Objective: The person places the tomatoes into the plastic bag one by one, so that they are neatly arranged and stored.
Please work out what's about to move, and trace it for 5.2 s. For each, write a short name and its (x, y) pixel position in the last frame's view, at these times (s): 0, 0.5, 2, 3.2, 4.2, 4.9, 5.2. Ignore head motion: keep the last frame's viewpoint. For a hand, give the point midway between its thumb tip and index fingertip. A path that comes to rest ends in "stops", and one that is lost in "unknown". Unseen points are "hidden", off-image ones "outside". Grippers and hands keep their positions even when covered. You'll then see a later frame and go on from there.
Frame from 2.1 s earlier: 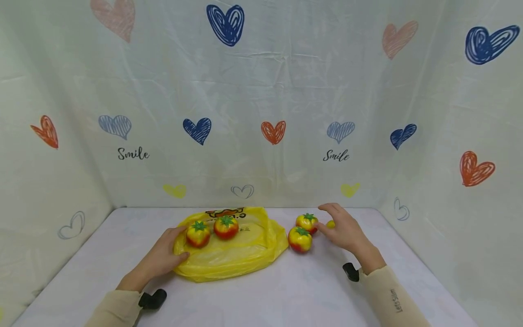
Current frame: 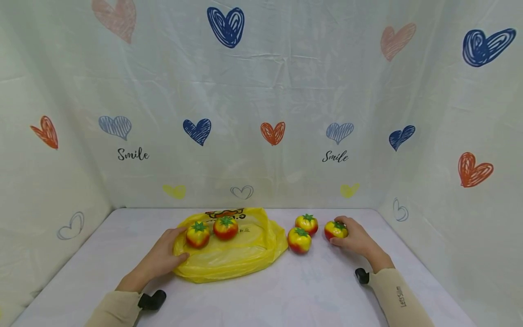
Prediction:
red and yellow tomato: (336, 232) (335, 231) (329, 221) (306, 224) (271, 222) (255, 221) (251, 219)
right hand: (332, 232) (331, 232) (325, 222) (301, 227) (266, 225) (250, 223) (246, 222)

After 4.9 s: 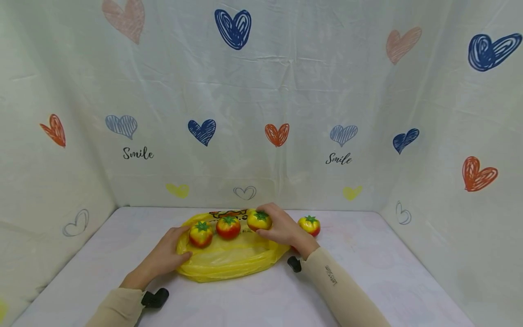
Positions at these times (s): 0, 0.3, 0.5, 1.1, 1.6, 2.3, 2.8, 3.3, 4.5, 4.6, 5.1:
right hand: (253, 224) (249, 223) (246, 224) (247, 224) (248, 225) (247, 228) (248, 228) (251, 224) (289, 221) (292, 222) (301, 226)

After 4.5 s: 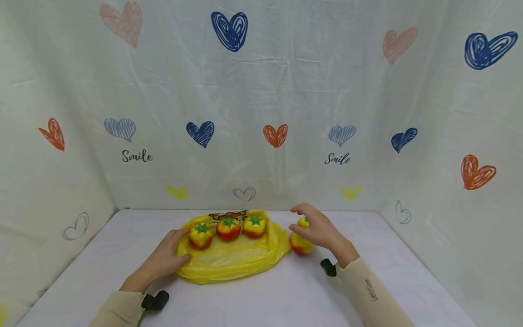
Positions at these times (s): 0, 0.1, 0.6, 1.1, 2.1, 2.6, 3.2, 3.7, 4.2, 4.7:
right hand: (289, 222) (291, 223) (300, 227) (299, 237) (298, 243) (297, 245) (297, 245) (296, 246) (296, 245) (298, 242)

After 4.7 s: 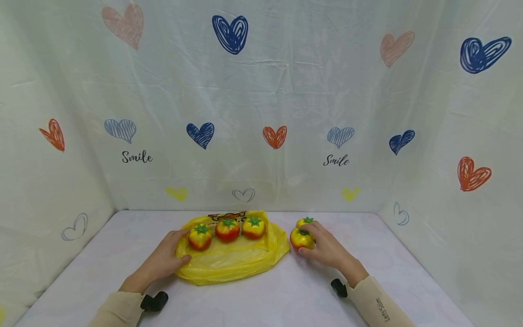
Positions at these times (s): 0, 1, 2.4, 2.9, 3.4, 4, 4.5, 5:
red and yellow tomato: (302, 239) (290, 233) (240, 239) (228, 242) (223, 244) (221, 246) (221, 250) (222, 251)
right hand: (297, 243) (285, 238) (234, 242) (221, 247) (215, 249) stops

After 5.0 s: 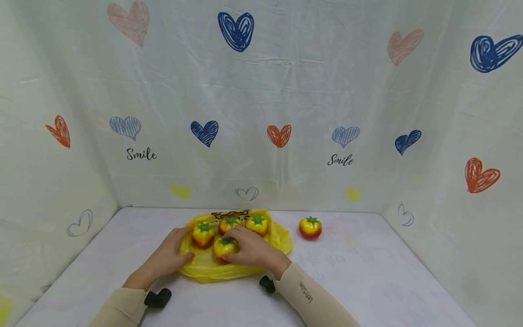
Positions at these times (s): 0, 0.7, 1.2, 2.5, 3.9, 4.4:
right hand: (218, 251) (217, 252) (222, 247) (266, 239) (300, 223) (305, 225)

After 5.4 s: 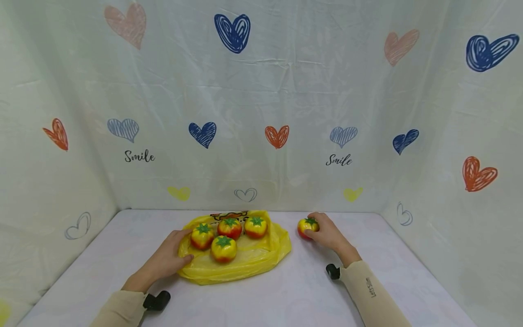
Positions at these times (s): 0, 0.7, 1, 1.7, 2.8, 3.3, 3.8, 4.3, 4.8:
red and yellow tomato: (308, 228) (308, 228) (308, 229) (308, 228) (300, 223) (295, 222) (289, 222) (281, 226) (274, 230)
right hand: (305, 226) (306, 227) (305, 227) (304, 227) (296, 224) (292, 223) (285, 224) (277, 228) (268, 233)

